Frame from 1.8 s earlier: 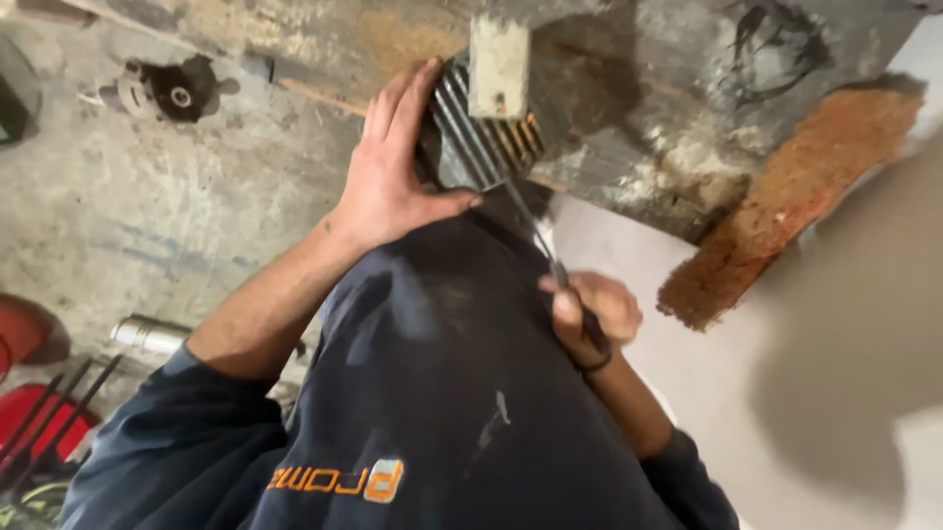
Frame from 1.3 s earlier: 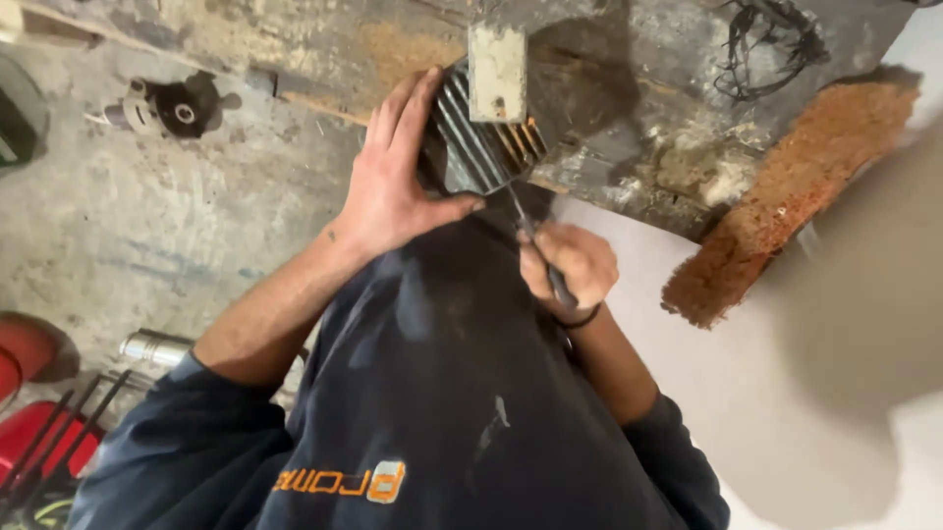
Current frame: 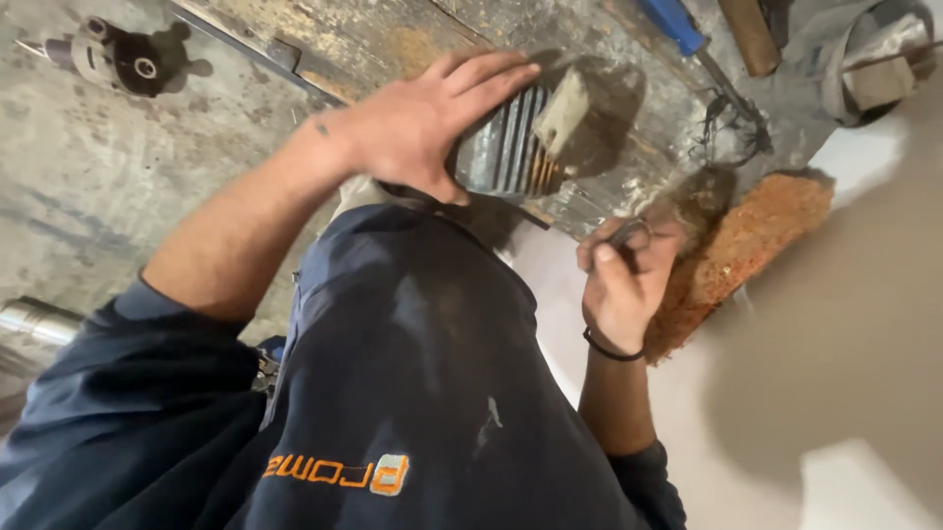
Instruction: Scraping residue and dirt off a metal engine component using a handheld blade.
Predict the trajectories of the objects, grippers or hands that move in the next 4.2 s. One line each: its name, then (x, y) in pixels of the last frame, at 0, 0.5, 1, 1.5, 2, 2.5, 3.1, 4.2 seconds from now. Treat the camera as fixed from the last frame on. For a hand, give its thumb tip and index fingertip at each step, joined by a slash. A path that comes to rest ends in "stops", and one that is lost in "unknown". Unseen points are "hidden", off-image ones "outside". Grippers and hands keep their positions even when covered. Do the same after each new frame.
finned metal engine part: (519, 140) (509, 139) (509, 145) (511, 142) (510, 138) (514, 142) (514, 140) (500, 134)
black-handled knife: (611, 240) (547, 216) (548, 215) (547, 212) (584, 187) (598, 186) (588, 215) (586, 206)
left hand: (456, 202)/(533, 67) (428, 186)/(540, 73) (426, 186)/(536, 73) (431, 186)/(537, 76) (431, 188)/(537, 73) (442, 189)/(530, 72) (445, 193)/(520, 70) (431, 180)/(510, 62)
right hand: (606, 250)/(641, 236) (555, 216)/(562, 208) (558, 206)/(565, 200) (546, 215)/(555, 209) (575, 199)/(582, 193) (596, 191)/(608, 187) (590, 198)/(600, 189) (582, 212)/(591, 207)

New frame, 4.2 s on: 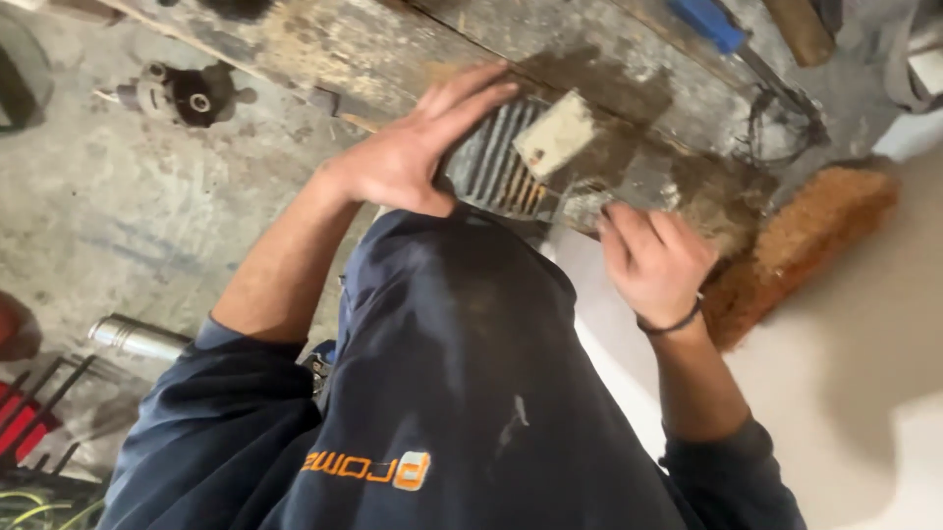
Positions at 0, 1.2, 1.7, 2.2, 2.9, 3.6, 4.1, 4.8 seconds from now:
finned metal engine part: (508, 155) (510, 146) (513, 147) (515, 145) (526, 151) stops
black-handled knife: (604, 213) (587, 236) (607, 232) (601, 213) (609, 250) (628, 269) (600, 279) (635, 201)
left hand: (448, 204)/(510, 87) (440, 199)/(498, 79) (446, 203)/(500, 80) (453, 200)/(500, 79) (498, 218)/(525, 84) (505, 205)/(538, 97) (511, 202)/(541, 95) (511, 195)/(533, 86)
right hand: (601, 220)/(609, 215) (593, 237)/(608, 232) (604, 237)/(616, 233) (585, 229)/(602, 220) (617, 280)/(626, 219) (614, 257)/(613, 242) (577, 255)/(592, 254) (594, 166)/(611, 194)

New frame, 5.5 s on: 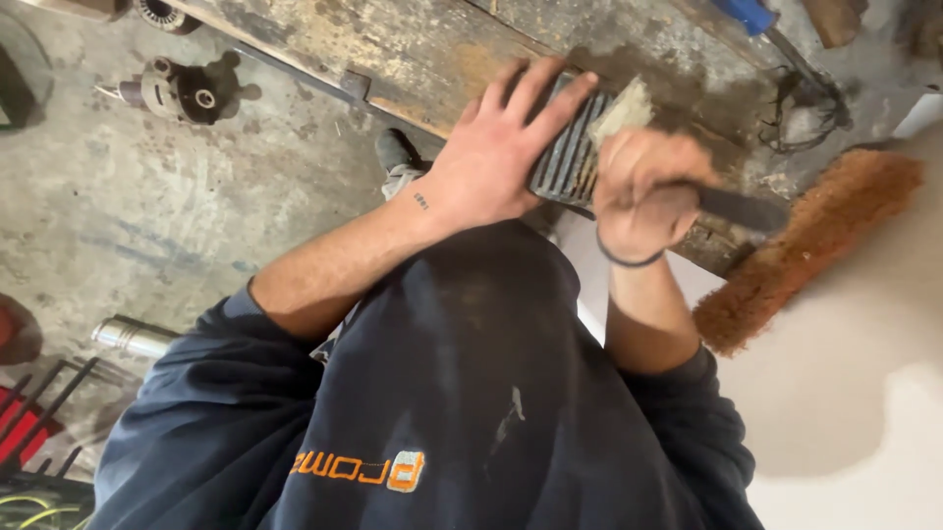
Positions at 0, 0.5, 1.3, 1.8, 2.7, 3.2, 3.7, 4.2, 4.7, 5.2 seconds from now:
finned metal engine part: (578, 140) (576, 135) (586, 129) (591, 132) (592, 130) (592, 128) (594, 131) (596, 127) (594, 140) (595, 145)
black-handled knife: (685, 194) (690, 205) (718, 210) (728, 181) (720, 170) (701, 216) (734, 171) (715, 215) (730, 180) (689, 257)
left hand: (539, 188)/(589, 76) (541, 191)/(589, 69) (541, 181)/(595, 66) (554, 176)/(598, 65) (555, 174)/(599, 62) (542, 175)/(602, 62) (546, 173)/(606, 62) (543, 174)/(607, 61) (549, 175)/(610, 75) (543, 182)/(611, 80)
right hand: (692, 210)/(645, 195) (696, 199)/(653, 190) (757, 203)/(684, 193) (767, 182)/(692, 172) (793, 217)/(691, 165) (757, 256)/(670, 204) (796, 227)/(702, 174) (776, 258)/(681, 206) (789, 228)/(686, 185) (737, 291)/(653, 244)

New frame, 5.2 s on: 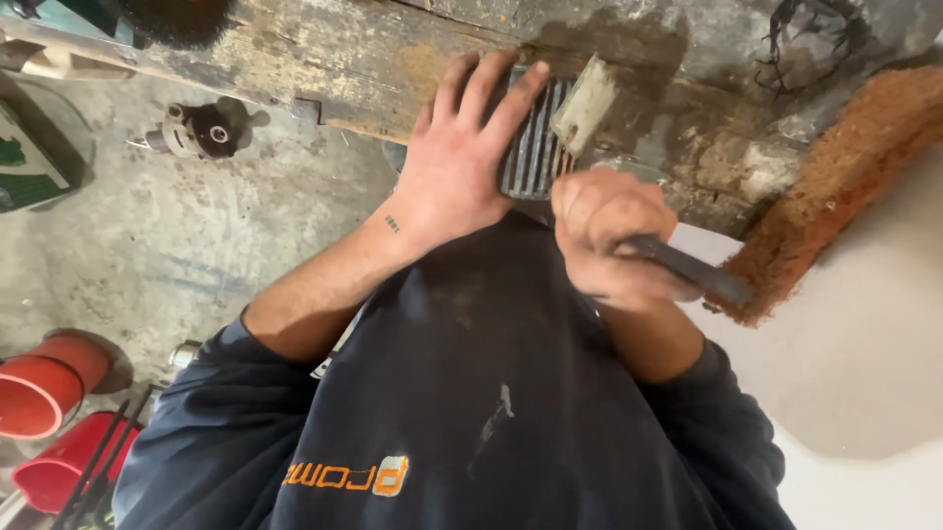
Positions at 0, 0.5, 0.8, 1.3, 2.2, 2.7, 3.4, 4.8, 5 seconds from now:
finned metal engine part: (542, 135) (542, 130) (543, 131) (533, 119) (526, 113) (524, 105) (519, 94) (525, 105) (529, 106)
black-handled knife: (648, 246) (660, 207) (731, 175) (619, 180) (658, 68) (618, 139) (549, 174) (541, 245) (540, 252)
left hand: (501, 181)/(540, 66) (505, 182)/(542, 61) (506, 186)/(542, 64) (501, 173)/(535, 52) (496, 160)/(534, 43) (503, 150)/(531, 39) (509, 150)/(532, 31) (497, 163)/(527, 37) (497, 163)/(532, 40)
right hand: (702, 279)/(611, 235) (725, 244)/(628, 193) (819, 226)/(693, 167) (581, 181)/(582, 164) (766, 99)/(634, 80) (657, 199)/(594, 131) (500, 168)/(543, 141) (500, 261)/(530, 232) (507, 279)/(535, 240)

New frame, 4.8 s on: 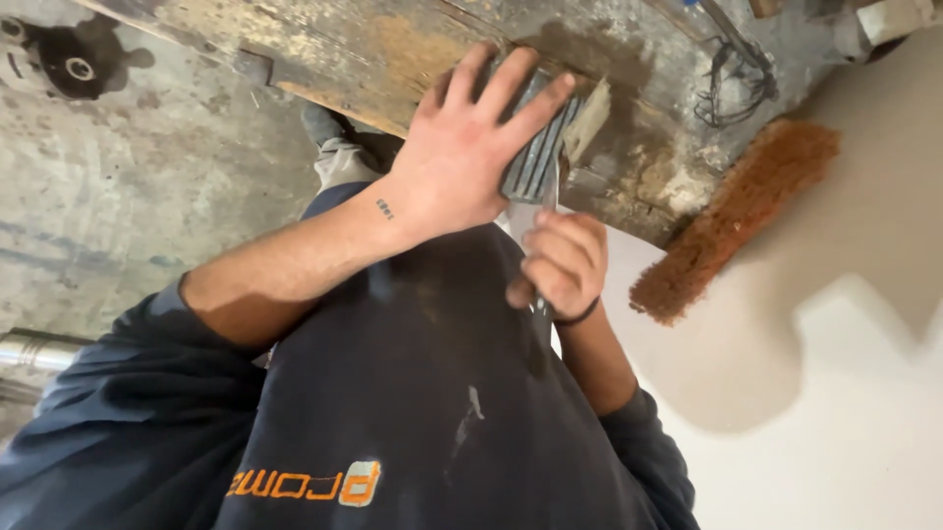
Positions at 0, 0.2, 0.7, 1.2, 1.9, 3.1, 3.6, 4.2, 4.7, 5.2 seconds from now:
finned metal engine part: (545, 135) (548, 137) (546, 143) (548, 156) (551, 159) (520, 111) (533, 121) (538, 131) stops
black-handled knife: (542, 272) (534, 276) (529, 260) (523, 277) (530, 283) (584, 263) (541, 245) (550, 267) (564, 228) (554, 285)
left hand: (499, 181)/(569, 77) (498, 182)/(573, 81) (509, 186)/(574, 90) (502, 192)/(573, 94) (507, 186)/(555, 105) (501, 150)/(502, 49) (508, 161)/(522, 58) (520, 165)/(535, 75) (509, 164)/(540, 81) (520, 162)/(530, 73)
right hand: (502, 282)/(531, 258) (499, 298)/(530, 264) (491, 270)/(519, 245) (484, 297)/(506, 282) (498, 306)/(518, 282) (590, 289)/(599, 266) (522, 258)/(540, 252) (533, 277)/(548, 268) (545, 248)/(565, 231) (537, 296)/(559, 287)

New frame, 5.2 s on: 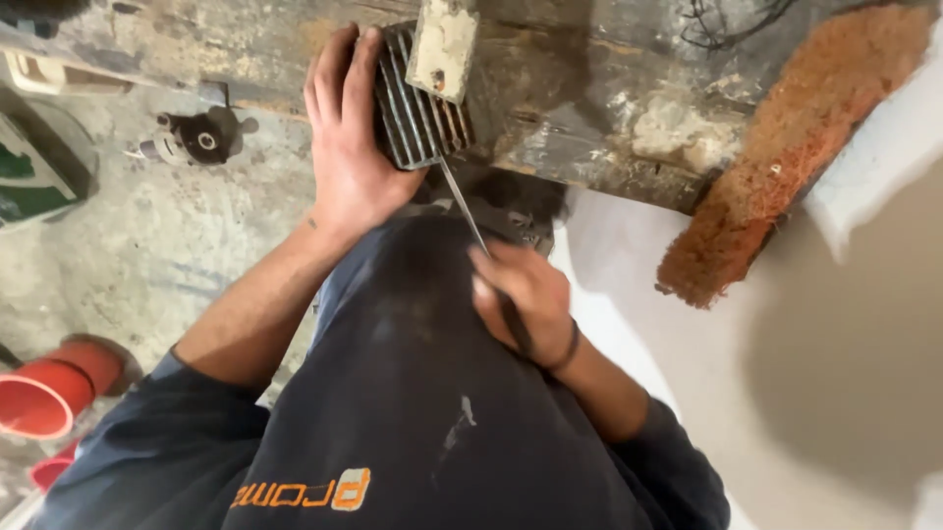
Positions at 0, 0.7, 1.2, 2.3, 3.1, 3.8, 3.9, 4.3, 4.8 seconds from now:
finned metal engine part: (421, 96) (422, 102) (425, 102) (424, 111) (425, 113) (440, 111) (447, 115) (434, 128) (422, 129)
black-handled knife: (488, 256) (469, 223) (477, 257) (508, 248) (460, 220) (583, 229) (584, 236) (549, 230) (524, 233)
left hand: (435, 135)/(365, 41) (425, 141)/(359, 47) (440, 141)/(375, 53) (426, 145)/(373, 61) (436, 149)/(380, 62) (438, 151)/(398, 66) (439, 163)/(422, 69) (377, 138)/(447, 77) (381, 138)/(445, 74)
right hand: (479, 272)/(482, 256) (462, 244)/(464, 226) (465, 277)/(469, 263) (505, 268)/(509, 255) (449, 232)/(453, 212) (557, 231)/(573, 219) (550, 238)/(576, 221) (520, 218)/(531, 209) (520, 243)/(528, 229)

